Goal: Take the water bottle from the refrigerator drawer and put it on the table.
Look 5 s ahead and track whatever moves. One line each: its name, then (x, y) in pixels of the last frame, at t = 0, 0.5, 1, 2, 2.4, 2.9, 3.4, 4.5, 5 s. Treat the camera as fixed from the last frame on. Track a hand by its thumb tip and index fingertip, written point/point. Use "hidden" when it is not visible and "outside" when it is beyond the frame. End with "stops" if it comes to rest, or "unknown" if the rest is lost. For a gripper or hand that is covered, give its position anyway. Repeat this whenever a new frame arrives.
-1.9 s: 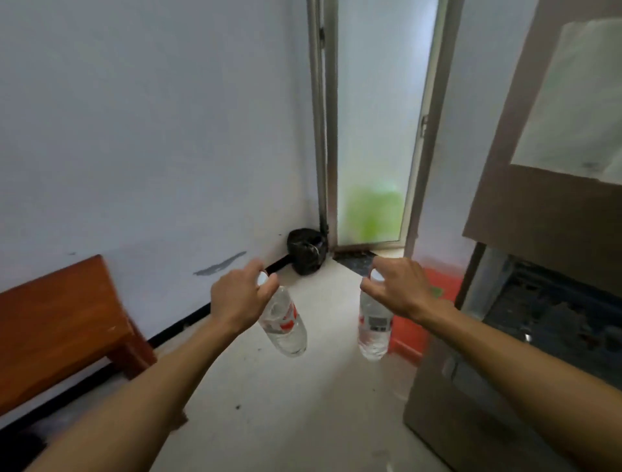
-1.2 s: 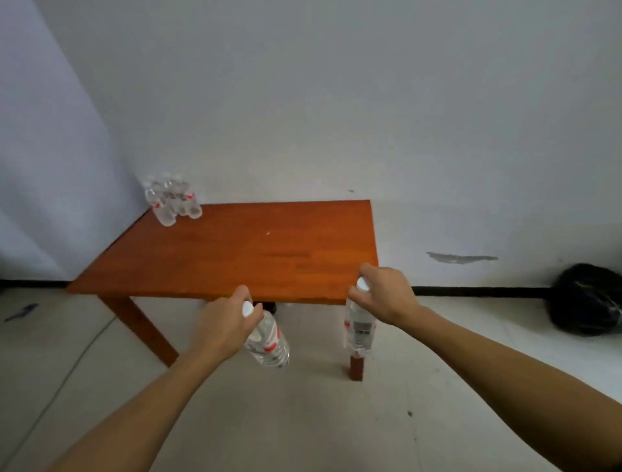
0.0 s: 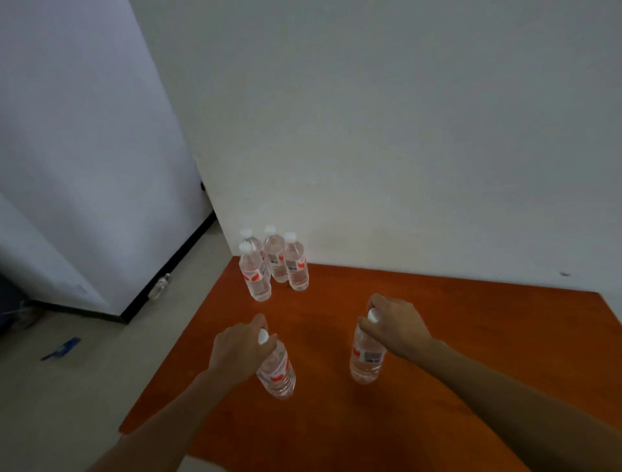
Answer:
clear water bottle with red label: (275, 368) (275, 300) (281, 283) (280, 276) stops
clear water bottle with red label: (368, 350) (330, 288) (315, 269) stops
left hand: (278, 331)/(267, 329) (277, 265)/(279, 251) (278, 250)/(282, 243) (456, 373)/(444, 364) outside unknown
right hand: (358, 314)/(368, 311) (317, 254)/(327, 254) (298, 238)/(310, 237) (526, 422)/(533, 416) outside unknown

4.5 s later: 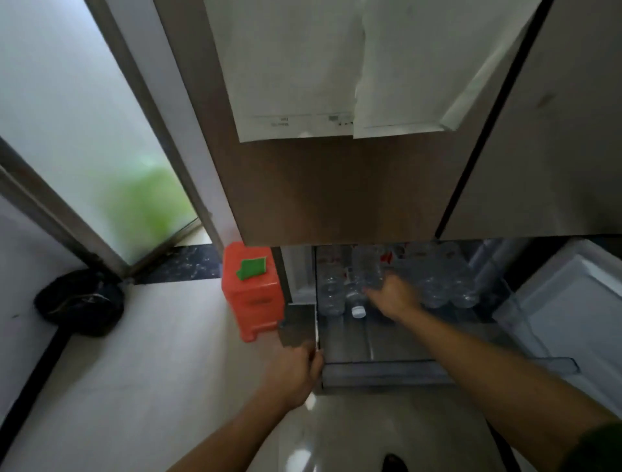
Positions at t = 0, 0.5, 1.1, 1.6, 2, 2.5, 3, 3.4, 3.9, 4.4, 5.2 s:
clear water bottle with red label: hidden (386, 275) (387, 311) (315, 343) (334, 331) (341, 336) (341, 345) (353, 357) outside hidden hidden
clear water bottle with red label: hidden hidden hidden (328, 279) (368, 286) (383, 325) (399, 326) (429, 307) outside outside hidden
left hand: (322, 348)/(313, 359) (321, 324)/(311, 335) (318, 282)/(324, 300) (245, 334)/(243, 363) (272, 313)/(281, 329) (279, 328)/(278, 353) (299, 315)/(292, 326) (318, 283)/(303, 289) outside unknown
right hand: (361, 287)/(376, 287) (369, 275)/(374, 276) (402, 320)/(376, 312) (316, 268)/(325, 274) (384, 312)/(391, 304) (337, 298)/(340, 264) (371, 300)/(383, 294) (431, 270)/(446, 268) outside/(272, 460) unknown

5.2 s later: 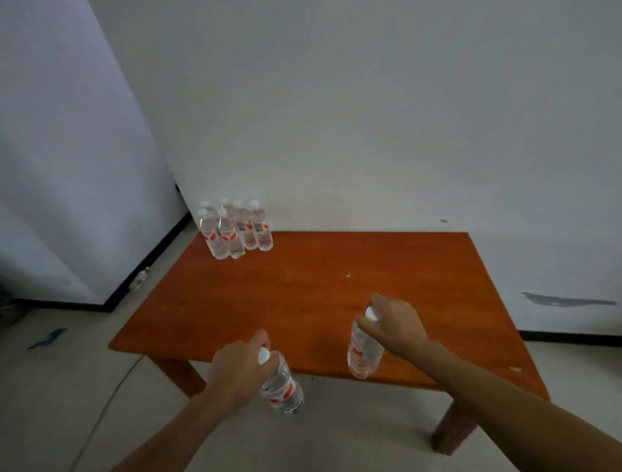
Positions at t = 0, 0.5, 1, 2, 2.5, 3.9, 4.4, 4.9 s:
clear water bottle with red label: (279, 384) (224, 282) (219, 212) (222, 204) (228, 217) hidden hidden hidden
clear water bottle with red label: (365, 346) (300, 275) (277, 226) (272, 223) (272, 223) hidden hidden hidden
left hand: (279, 347)/(267, 349) (230, 266)/(222, 267) (235, 216)/(237, 211) (242, 205)/(246, 199) (312, 260)/(313, 257) unknown
right hand: (355, 314)/(369, 315) (289, 245)/(298, 245) (269, 209)/(275, 205) (274, 217)/(284, 205) (347, 271)/(360, 265) unknown

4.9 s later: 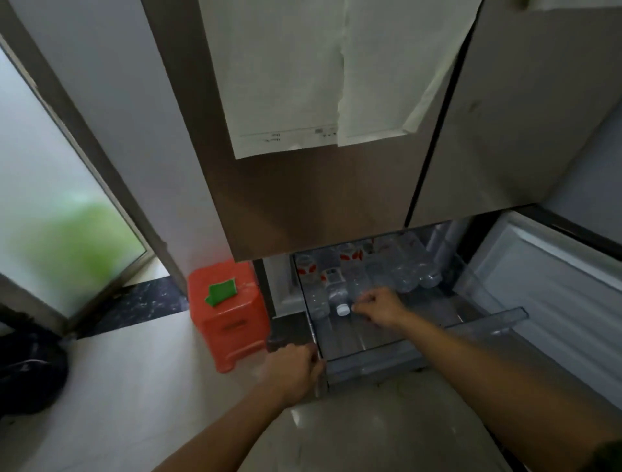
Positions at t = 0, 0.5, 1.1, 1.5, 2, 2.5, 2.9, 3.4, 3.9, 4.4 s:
clear water bottle with red label: (312, 285) (312, 285) (312, 285) (314, 292) (343, 297) (357, 312) (339, 330) (339, 332) (343, 318) outside
clear water bottle with red label: (335, 285) (335, 285) (335, 285) (335, 285) (335, 285) (335, 285) (335, 288) (344, 280) (402, 289) (366, 427)
left hand: (325, 357)/(314, 360) (325, 354)/(318, 365) (327, 353)/(318, 359) (322, 364)/(311, 361) (301, 308)/(293, 317) (318, 286)/(321, 298) (292, 308)/(291, 325) (310, 301)/(304, 309) (332, 271)/(318, 278) outside
right hand: (352, 309)/(358, 312) (315, 290)/(313, 294) (334, 342)/(337, 336) (309, 317)/(317, 320) (365, 323)/(357, 322) (391, 322)/(367, 313) (333, 294)/(334, 306) (367, 273)/(367, 279) (407, 252)/(414, 247) (377, 410)/(356, 370)

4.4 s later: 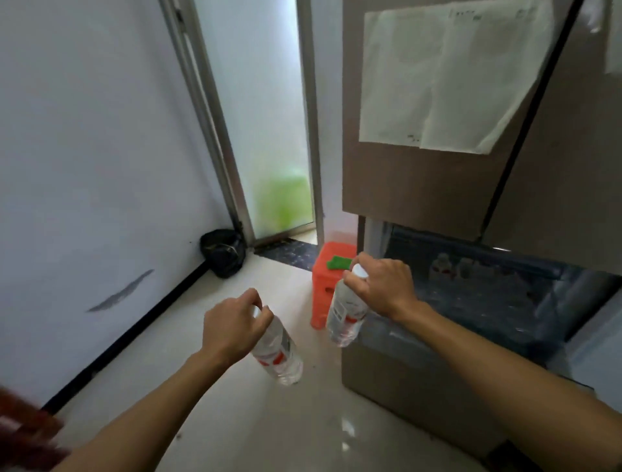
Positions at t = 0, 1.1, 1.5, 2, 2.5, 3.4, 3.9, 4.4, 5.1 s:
clear water bottle with red label: (348, 309) outside hidden hidden outside outside outside outside outside
right hand: (346, 269)/(356, 269) outside unknown

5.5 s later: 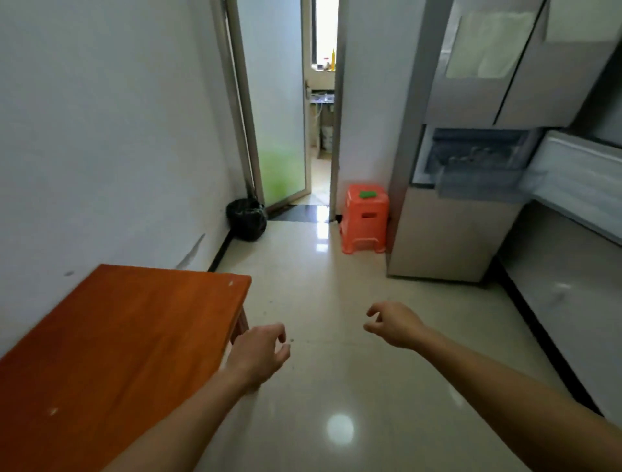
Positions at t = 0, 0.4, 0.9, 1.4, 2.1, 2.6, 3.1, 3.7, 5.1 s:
clear water bottle with red label: hidden hidden hidden (490, 165) (490, 165) (490, 161) (476, 156) (470, 148) (463, 150)
clear water bottle with red label: hidden hidden (461, 166) (461, 166) (461, 166) (461, 166) (461, 166) (463, 166) (486, 171)
left hand: (294, 342)/(287, 340) (385, 259)/(379, 258) (451, 211)/(447, 212) (474, 174)/(470, 175) (461, 164)/(456, 167) (459, 167)/(457, 170) (459, 143)/(456, 150) (455, 138)/(459, 139) (464, 137)/(453, 143)
right hand: (362, 324)/(368, 316) (448, 271)/(452, 269) (506, 234)/(511, 236) (516, 177)/(520, 178) (491, 155)/(496, 158) (474, 155)/(488, 156) (495, 151)/(482, 155) (458, 163)/(464, 162) (473, 160)/(476, 160)

